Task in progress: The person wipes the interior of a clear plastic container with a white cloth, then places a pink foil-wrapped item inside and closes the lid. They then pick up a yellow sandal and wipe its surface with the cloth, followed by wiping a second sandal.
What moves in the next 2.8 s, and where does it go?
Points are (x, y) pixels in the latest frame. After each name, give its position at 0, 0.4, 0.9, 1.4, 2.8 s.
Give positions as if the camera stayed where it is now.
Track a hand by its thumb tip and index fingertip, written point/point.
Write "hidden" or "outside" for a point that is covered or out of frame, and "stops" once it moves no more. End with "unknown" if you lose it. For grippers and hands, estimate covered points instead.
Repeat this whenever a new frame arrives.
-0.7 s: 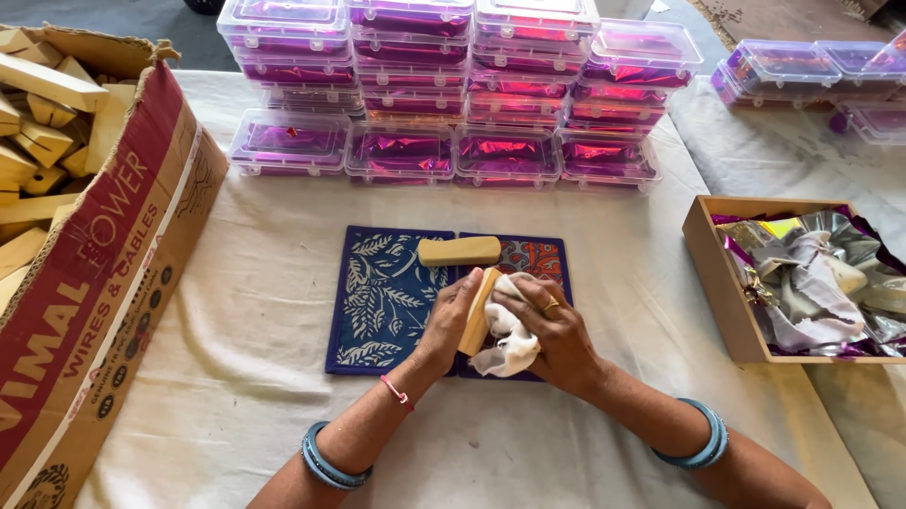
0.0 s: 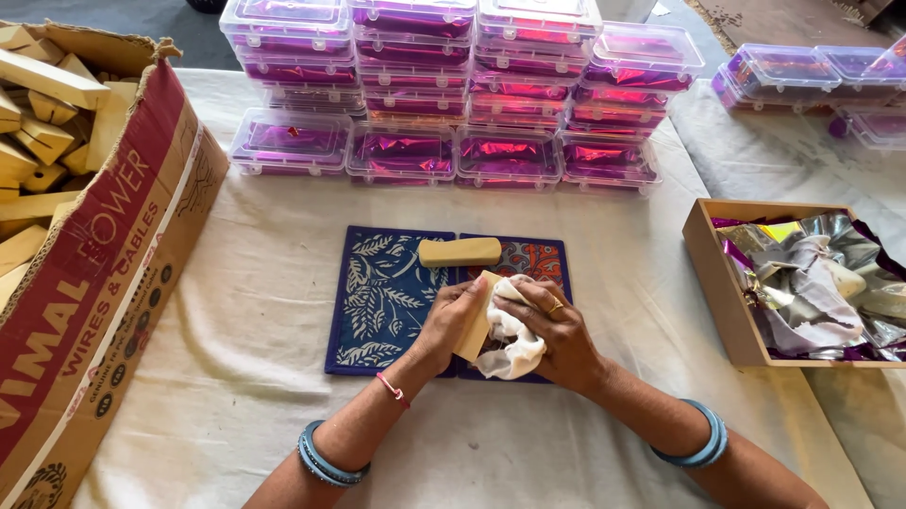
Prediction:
yellow sandalwood block: (477, 315) (472, 307) (440, 245) (444, 286) (393, 297)
white wiping cloth: (511, 336) (493, 391) (496, 393) (495, 390) (486, 390)
left hand: (482, 279)/(504, 292) (467, 271)/(488, 277) (451, 249)/(442, 215) (445, 303)/(458, 267) (391, 314)/(385, 266)
right hand: (497, 354)/(496, 300) (488, 410)/(465, 381) (492, 412)/(474, 378) (491, 413)/(472, 374) (482, 410)/(462, 371)

